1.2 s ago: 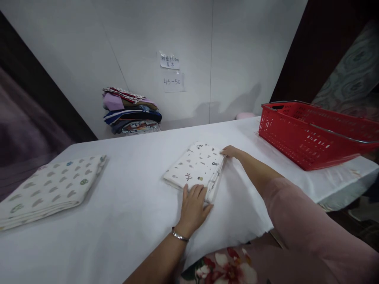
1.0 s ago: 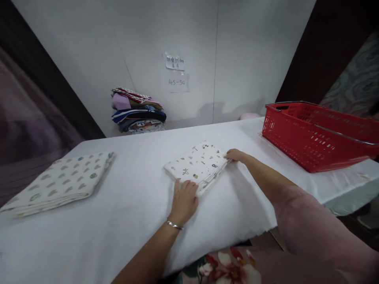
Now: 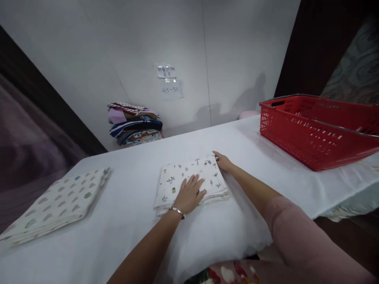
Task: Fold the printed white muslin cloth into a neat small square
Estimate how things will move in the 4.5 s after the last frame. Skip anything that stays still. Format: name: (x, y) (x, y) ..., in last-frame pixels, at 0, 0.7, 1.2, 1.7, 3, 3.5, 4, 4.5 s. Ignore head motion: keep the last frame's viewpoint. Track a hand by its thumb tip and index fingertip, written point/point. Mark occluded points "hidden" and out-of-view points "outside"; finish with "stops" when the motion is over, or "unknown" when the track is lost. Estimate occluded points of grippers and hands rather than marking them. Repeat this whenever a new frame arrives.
left hand: (205, 192)/(204, 180) (220, 188)/(221, 175) (221, 188)/(221, 175) (220, 188)/(220, 180) (170, 197)/(163, 190) (169, 202)/(164, 193) (176, 205)/(181, 205) (176, 211)/(180, 206)
right hand: (213, 162)/(212, 152) (215, 160)/(211, 158) (215, 161)/(211, 160) (202, 165)/(202, 155) (209, 203)/(201, 197) (210, 202)/(202, 197) (207, 198)/(203, 198) (209, 201)/(202, 198)

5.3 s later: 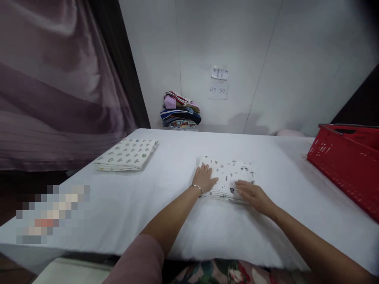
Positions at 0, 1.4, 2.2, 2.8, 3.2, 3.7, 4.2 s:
folded white muslin cloth with small mixed prints: (226, 176) (225, 178) (225, 179) (211, 163) stops
left hand: (218, 179)/(213, 169) (223, 169)/(220, 161) (203, 162)/(196, 159) (192, 155)/(185, 153) (224, 176)/(224, 172) (234, 177)/(231, 174) (233, 175)/(232, 175)
right hand: (239, 189)/(233, 185) (222, 168)/(225, 161) (245, 171)/(249, 164) (232, 162)/(237, 155) (240, 176)/(239, 177) (237, 179)/(238, 181) (236, 178)/(238, 181)

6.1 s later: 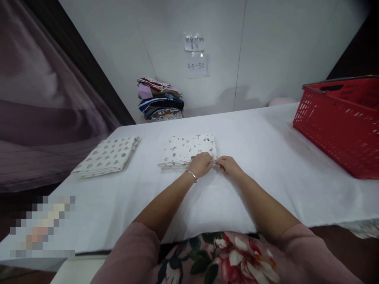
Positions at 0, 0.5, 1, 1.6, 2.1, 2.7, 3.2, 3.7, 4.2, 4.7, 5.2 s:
left hand: (212, 162)/(212, 162) (210, 159)/(210, 160) (212, 163)/(212, 162) (210, 158)/(211, 156) (210, 159)/(210, 157) (209, 157)/(209, 155) (210, 162)/(211, 159) (212, 168)/(212, 165) (213, 169)/(214, 167) (167, 173)/(166, 167) (168, 173)/(166, 174)
right hand: (216, 161)/(219, 164) (217, 163)/(220, 167) (216, 162)/(219, 165) (216, 162)/(219, 168) (214, 163)/(217, 165) (212, 158)/(211, 164) (213, 164)/(212, 166) (214, 157)/(212, 166) (211, 161)/(211, 169) (219, 158)/(217, 161) (219, 159)/(217, 161)

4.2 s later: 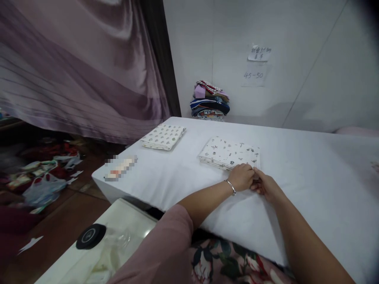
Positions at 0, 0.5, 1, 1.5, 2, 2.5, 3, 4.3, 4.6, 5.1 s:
left hand: (252, 178)/(253, 176) (206, 164)/(206, 159) (205, 165)/(203, 165) (202, 163)/(203, 164) (202, 167)/(202, 158) (201, 168)/(204, 163) (200, 168)/(204, 164) (224, 167)/(225, 167) stops
right hand: (253, 169)/(249, 177) (261, 169)/(258, 171) (261, 170)/(258, 172) (262, 171)/(260, 174) (262, 173)/(261, 177) (262, 173)/(262, 177) (260, 173)/(262, 181) (245, 171)/(241, 170) stops

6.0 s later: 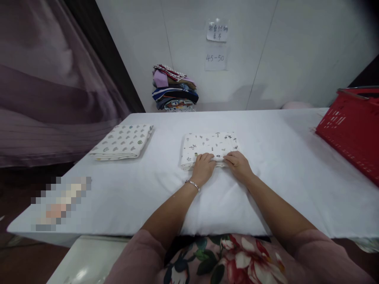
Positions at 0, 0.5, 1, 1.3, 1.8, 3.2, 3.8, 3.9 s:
left hand: (215, 164)/(215, 166) (215, 163)/(216, 164) (213, 165)/(216, 163) (211, 168)/(213, 169) (208, 163)/(206, 156) (196, 149)/(192, 143) (191, 146)/(182, 144) (191, 142)/(182, 140)
right hand: (226, 159)/(222, 159) (224, 165)/(221, 161) (227, 164)/(222, 162) (228, 166)/(222, 165) (217, 149)/(215, 142) (224, 142)/(226, 136) (233, 152)/(238, 141) (232, 147)/(238, 136)

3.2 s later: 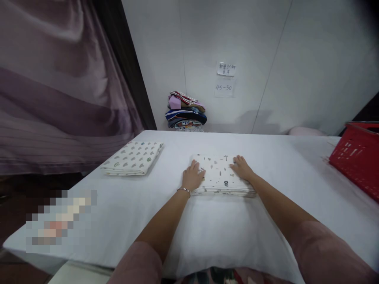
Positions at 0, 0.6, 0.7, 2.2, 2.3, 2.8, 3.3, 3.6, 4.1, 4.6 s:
folded white muslin cloth with small mixed prints: (220, 174) (220, 173) (218, 166) (220, 161) stops
left hand: (203, 171)/(199, 164) (199, 168)/(190, 165) (199, 163)/(190, 160) (211, 174)/(212, 174) (212, 174)/(212, 173) (211, 174)/(213, 175) stops
right hand: (232, 166)/(234, 159) (241, 178)/(247, 166) (240, 172)/(247, 161) (225, 173)/(223, 174) stops

